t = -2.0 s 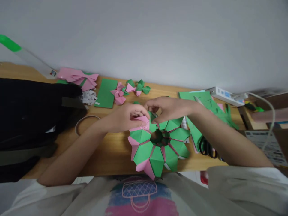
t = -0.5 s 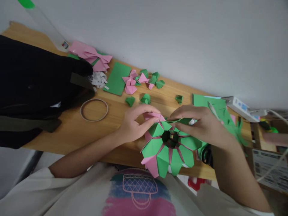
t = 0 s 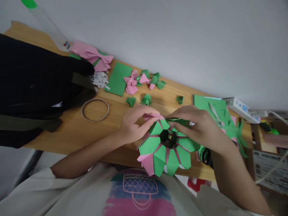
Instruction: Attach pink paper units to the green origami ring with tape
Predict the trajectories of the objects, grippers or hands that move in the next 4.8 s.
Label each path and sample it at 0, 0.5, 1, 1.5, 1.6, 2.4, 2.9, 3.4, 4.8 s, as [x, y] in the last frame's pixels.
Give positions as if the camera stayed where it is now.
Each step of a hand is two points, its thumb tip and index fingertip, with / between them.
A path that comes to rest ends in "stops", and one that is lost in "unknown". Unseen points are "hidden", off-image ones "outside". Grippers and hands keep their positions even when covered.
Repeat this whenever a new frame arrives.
green and pink origami ring: [168, 145] [166, 143] [165, 141] [164, 140] [164, 140] [162, 140] [162, 141] [162, 142] [164, 139]
folded pink paper unit: [153, 117] [154, 115] [151, 112] [150, 111] [149, 112] [146, 111] [145, 111] [146, 113] [150, 107]
left hand: [159, 117]/[159, 118] [158, 115]/[160, 116] [157, 112]/[159, 114] [153, 112]/[158, 111] [152, 112]/[156, 112] [147, 114]/[155, 108] [146, 115]/[150, 111] [147, 115]/[151, 113] [147, 114]/[152, 104]
right hand: [171, 122]/[165, 121] [169, 120]/[164, 122] [164, 118]/[163, 123] [161, 118]/[161, 121] [161, 118]/[160, 121] [158, 119]/[157, 121] [158, 119]/[161, 122] [156, 119]/[159, 122] [160, 111]/[160, 114]

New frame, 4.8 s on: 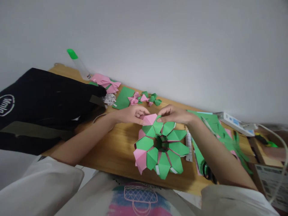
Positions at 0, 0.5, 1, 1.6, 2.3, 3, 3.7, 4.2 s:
green and pink origami ring: [161, 146] [160, 149] [159, 149] [153, 151] [151, 153] [154, 155] [148, 160] [145, 159]
folded pink paper unit: [149, 119] [146, 121] [145, 122] [142, 125] [140, 129] [138, 132] [136, 141] [135, 141]
left hand: [146, 125]/[151, 117] [145, 126]/[146, 121] [145, 126]/[143, 123] [143, 129]/[140, 127] [139, 128]/[141, 128] [133, 144]/[140, 131] [138, 141]/[132, 143] [130, 137]/[128, 142]
right hand: [156, 122]/[157, 125] [153, 124]/[159, 126] [151, 125]/[155, 129] [147, 128]/[154, 133] [147, 132]/[146, 133] [147, 134]/[147, 136] [143, 140]/[147, 145] [141, 139]/[145, 144]

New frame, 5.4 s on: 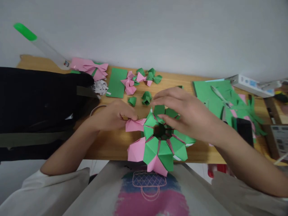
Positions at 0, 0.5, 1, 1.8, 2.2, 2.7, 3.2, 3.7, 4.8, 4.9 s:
green and pink origami ring: [162, 138] [163, 136] [164, 135] [161, 143] [162, 138] [161, 135] [161, 135] [163, 135] [165, 130] [172, 126]
folded pink paper unit: [135, 125] [143, 127] [149, 129] [151, 127] [155, 124] [158, 125] [158, 125] [155, 127] [136, 116] [145, 127]
right hand: [162, 112]/[150, 108] [191, 116]/[189, 110] [184, 131]/[181, 123] [154, 131]/[150, 129] [159, 128]/[156, 132] [158, 128]/[155, 130] [158, 128]/[156, 128] [156, 128]/[154, 129] [167, 153]/[172, 137] [183, 139]/[185, 123]

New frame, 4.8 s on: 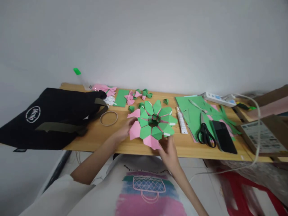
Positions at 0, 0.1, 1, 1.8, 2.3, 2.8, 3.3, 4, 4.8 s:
green and pink origami ring: [154, 123] [159, 120] [162, 115] [162, 118] [162, 118] [162, 118] [162, 118] [161, 114] [167, 104]
folded pink paper unit: [134, 114] [140, 123] [174, 133] [177, 134] [177, 134] [177, 134] [177, 134] [174, 134] [169, 133]
left hand: [143, 125]/[142, 122] [147, 133]/[146, 125] [149, 128]/[146, 119] [138, 110]/[141, 103] [159, 117]/[162, 105] [159, 116]/[161, 105] [159, 117]/[162, 106] [138, 110]/[139, 110] [148, 120]/[148, 113]
right hand: [157, 142]/[161, 131] [167, 129]/[169, 120] [196, 110]/[176, 107] [201, 120]/[203, 114] [160, 117]/[160, 105] [161, 118]/[162, 105] [161, 119]/[162, 106] [160, 131]/[156, 117] [165, 123]/[165, 110]

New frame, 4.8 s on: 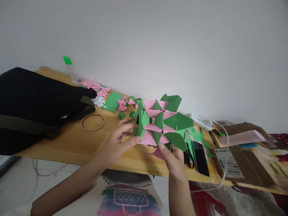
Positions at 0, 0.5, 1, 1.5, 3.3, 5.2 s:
green and pink origami ring: [161, 123] [163, 125] [156, 130] [154, 134] [155, 123] [149, 132]
folded pink paper unit: [159, 154] [164, 150] [168, 147] [167, 149] [168, 136] [160, 149]
left hand: [140, 137]/[141, 128] [135, 136]/[134, 128] [118, 121]/[118, 122] [126, 118]/[127, 116] [120, 117]/[118, 113] [124, 107]/[125, 107]
right hand: [157, 143]/[158, 128] [158, 142]/[154, 127] [180, 133]/[179, 134] [181, 135]/[172, 129] [183, 134]/[180, 133] [176, 128]/[166, 123]

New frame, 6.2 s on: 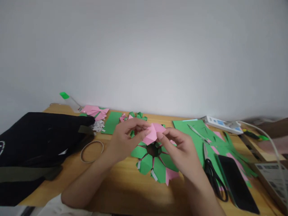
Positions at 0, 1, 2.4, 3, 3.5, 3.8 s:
folded pink paper unit: [153, 133] [151, 133] [143, 135] [149, 136] [149, 137] [147, 143]
left hand: [149, 130]/[150, 127] [145, 129]/[150, 126] [147, 128]/[148, 130] [149, 132]/[150, 132] [149, 138]/[150, 128] [152, 140]/[146, 140]
right hand: [157, 133]/[157, 142] [160, 132]/[161, 136] [158, 135]/[154, 135] [155, 132]/[156, 139] [154, 130]/[158, 139] [153, 129]/[154, 137]

